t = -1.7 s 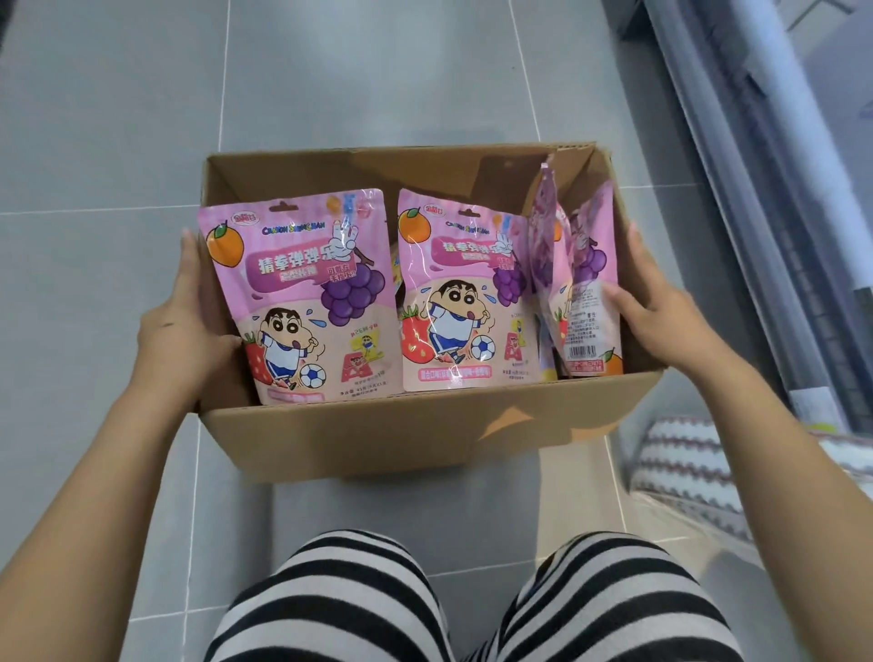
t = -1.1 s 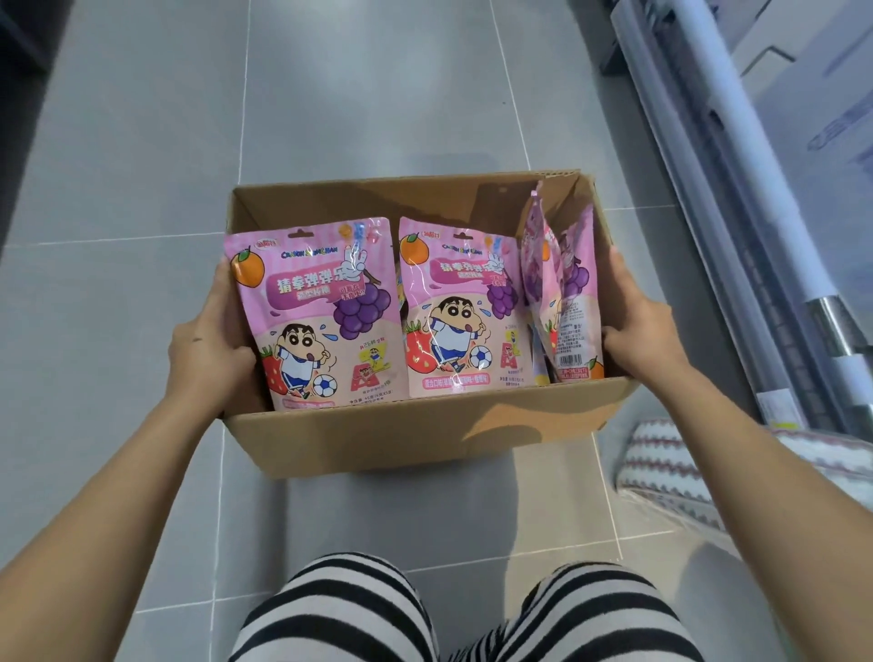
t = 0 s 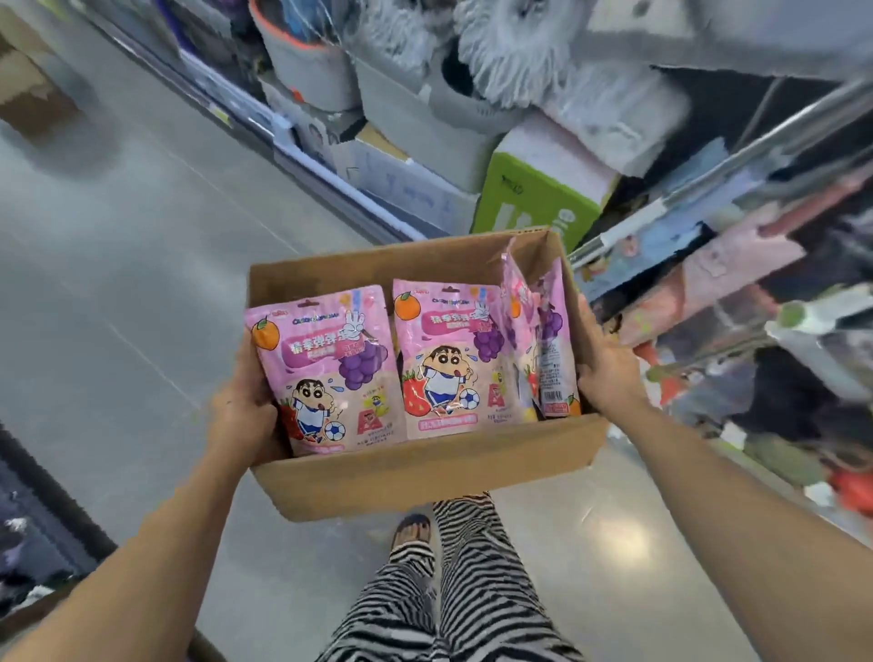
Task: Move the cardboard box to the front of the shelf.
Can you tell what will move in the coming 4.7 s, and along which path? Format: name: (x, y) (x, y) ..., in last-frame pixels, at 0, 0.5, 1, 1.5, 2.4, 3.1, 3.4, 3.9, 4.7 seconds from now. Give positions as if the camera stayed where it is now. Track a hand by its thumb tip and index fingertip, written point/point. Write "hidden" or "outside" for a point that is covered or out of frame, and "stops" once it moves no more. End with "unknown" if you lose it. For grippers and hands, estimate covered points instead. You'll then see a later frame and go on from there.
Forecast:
open cardboard box: (426, 375) (640, 533) outside outside outside outside outside outside outside
left hand: (271, 402)/(258, 323) (459, 407)/(492, 341) (716, 577)/(790, 524) outside outside outside outside outside outside
right hand: (582, 365)/(583, 295) (777, 616)/(847, 560) outside outside outside outside outside outside outside

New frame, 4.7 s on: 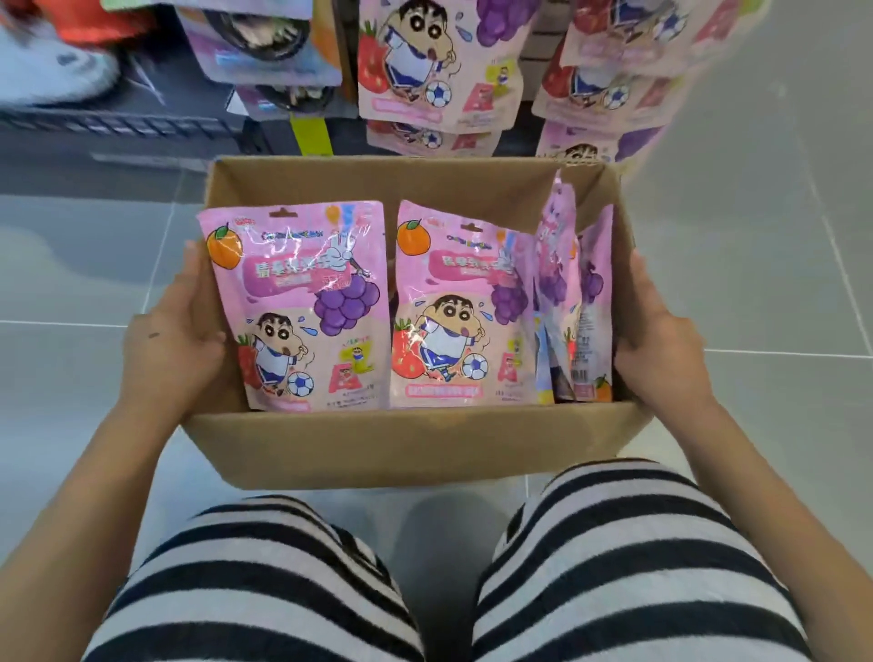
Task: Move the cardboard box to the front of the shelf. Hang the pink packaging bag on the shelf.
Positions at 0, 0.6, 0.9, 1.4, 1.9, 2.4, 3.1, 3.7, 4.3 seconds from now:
pink cartoon candy bag: (300, 307) (300, 307) (303, 313) (293, 324) (296, 319) (334, 305) hidden hidden hidden
left hand: (220, 322)/(196, 232) (295, 250)/(214, 150) (284, 275)/(247, 207) (254, 279)/(231, 216) (254, 256)/(247, 244) (325, 312)/(309, 276) unknown
right hand: (617, 329)/(636, 245) (430, 194)/(436, 109) (442, 278)/(480, 204) (505, 264)/(523, 249) (507, 250)/(500, 231) (478, 265)/(472, 262) unknown

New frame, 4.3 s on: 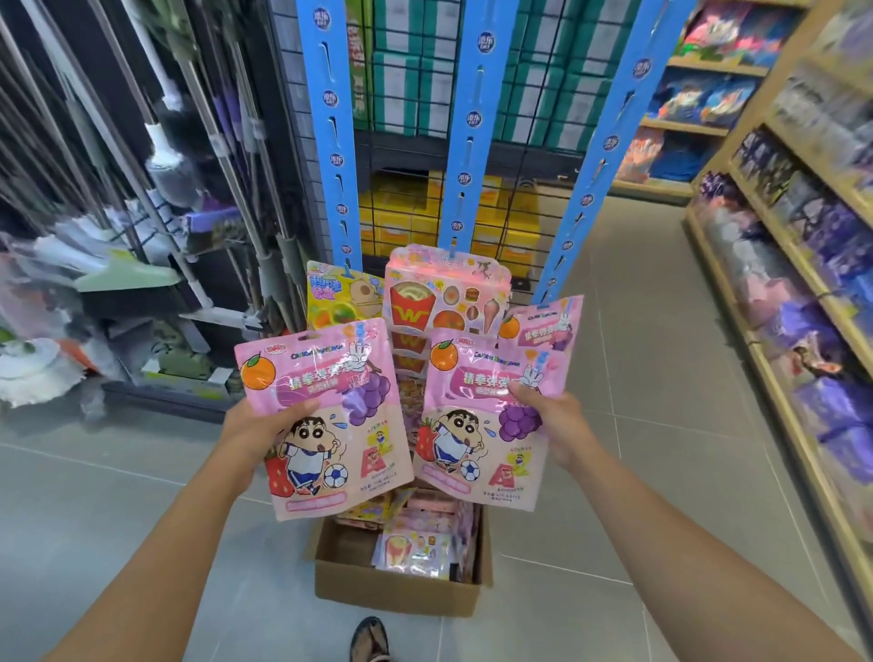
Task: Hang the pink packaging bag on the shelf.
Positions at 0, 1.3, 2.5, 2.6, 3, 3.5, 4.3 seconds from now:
pink cartoon candy bag: (325, 418) (412, 377) (504, 329) (517, 324) (557, 302) (559, 306) (551, 312)
pink cartoon candy bag: (488, 419) (584, 320) (648, 270) stops
left hand: (319, 400)/(301, 396) (416, 361)/(396, 355) (519, 303)/(492, 294) (533, 299)/(512, 286) (551, 279)/(543, 269) (548, 278)/(544, 278) (534, 331)/(536, 328)
right hand: (506, 389)/(511, 387) (580, 281)/(575, 289) (567, 302)/(568, 294) (563, 307)/(563, 291) (606, 288)/(600, 279) (609, 277)/(602, 270) (607, 299)/(612, 302)

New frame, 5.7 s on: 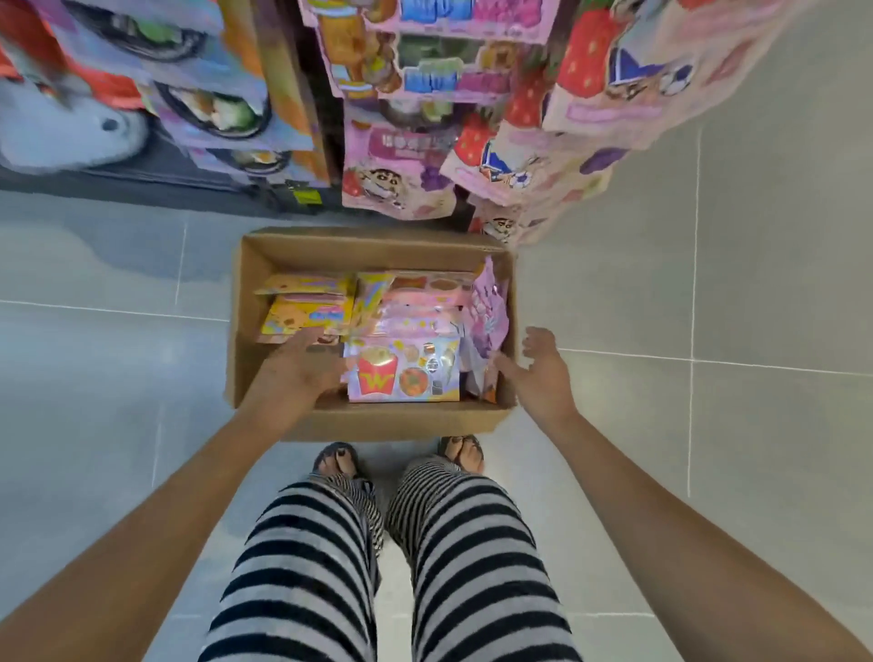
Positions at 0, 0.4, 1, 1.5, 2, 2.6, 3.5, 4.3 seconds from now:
pink cartoon candy bag: (486, 314) (469, 319) (421, 324) (379, 315) (376, 338) (347, 320) (322, 303) (310, 293)
pink cartoon candy bag: hidden (474, 380) (474, 380) (475, 373) (479, 358) (474, 354) (449, 354) (428, 349)
left hand: (361, 358)/(328, 330) (424, 338)/(411, 282) (451, 362)/(436, 293) (392, 335)/(386, 297) (383, 363)/(386, 313) (356, 340)/(357, 301) (318, 299)/(332, 313) (308, 304)/(319, 288)
right hand: (492, 350)/(510, 338) (479, 312)/(480, 312) (430, 276)/(437, 289) (464, 310)/(479, 302) (471, 339)/(496, 324) (480, 317)/(482, 314) (431, 328)/(469, 301) (438, 333)/(440, 319)

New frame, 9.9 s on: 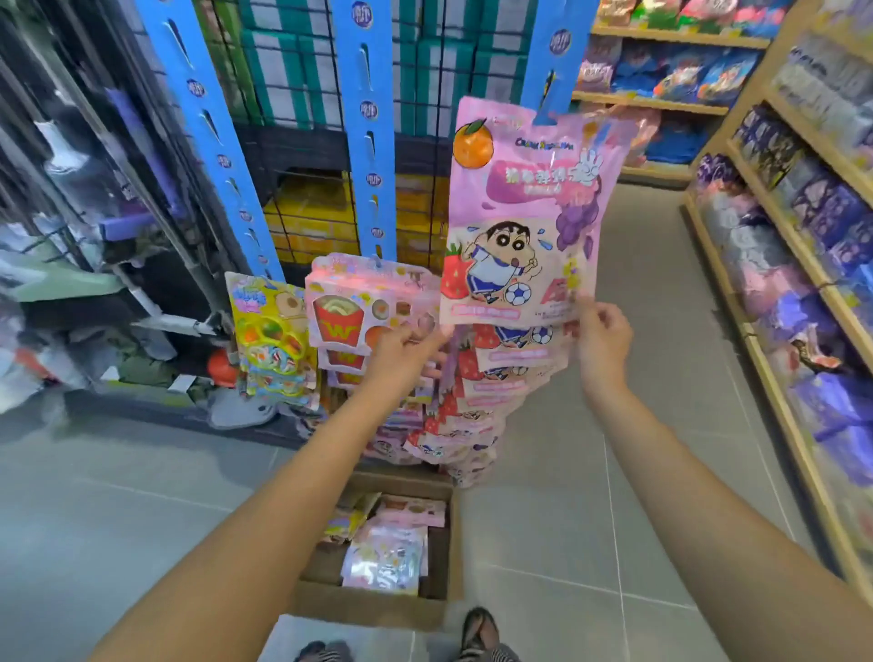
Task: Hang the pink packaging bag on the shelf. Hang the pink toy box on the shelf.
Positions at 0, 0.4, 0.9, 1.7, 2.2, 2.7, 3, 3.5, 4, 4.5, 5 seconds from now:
pink cartoon candy bag: (529, 216) (511, 286) stops
lilac-blue toy food box: (382, 562) (382, 562) (382, 562) (384, 563) (383, 562) (362, 567) (347, 546) (339, 513) (320, 512) (262, 468) (180, 377)
pink toy food box: (411, 510) (411, 510) (411, 510) (409, 513) (406, 519) (405, 516) (416, 518) (410, 517) (406, 532) (419, 513) (371, 409)
left hand: (446, 327)/(438, 351) (328, 460)/(323, 480) (340, 538)/(334, 551) (365, 554)/(359, 563) (365, 551)/(365, 556) (352, 549)/(359, 543) (324, 542)/(337, 526) (315, 499)/(329, 504) (294, 507)/(305, 499) (231, 458)/(241, 461) (137, 355)/(162, 352)
right hand: (579, 294)/(574, 313) (485, 470)/(484, 487) (413, 527)/(418, 547) (430, 513)/(428, 514) (426, 529)/(423, 526) (426, 529)/(423, 521) (428, 522)/(425, 515) (427, 541)/(426, 527) (416, 555)/(422, 544) (437, 539)/(443, 525) (402, 427)/(411, 412)

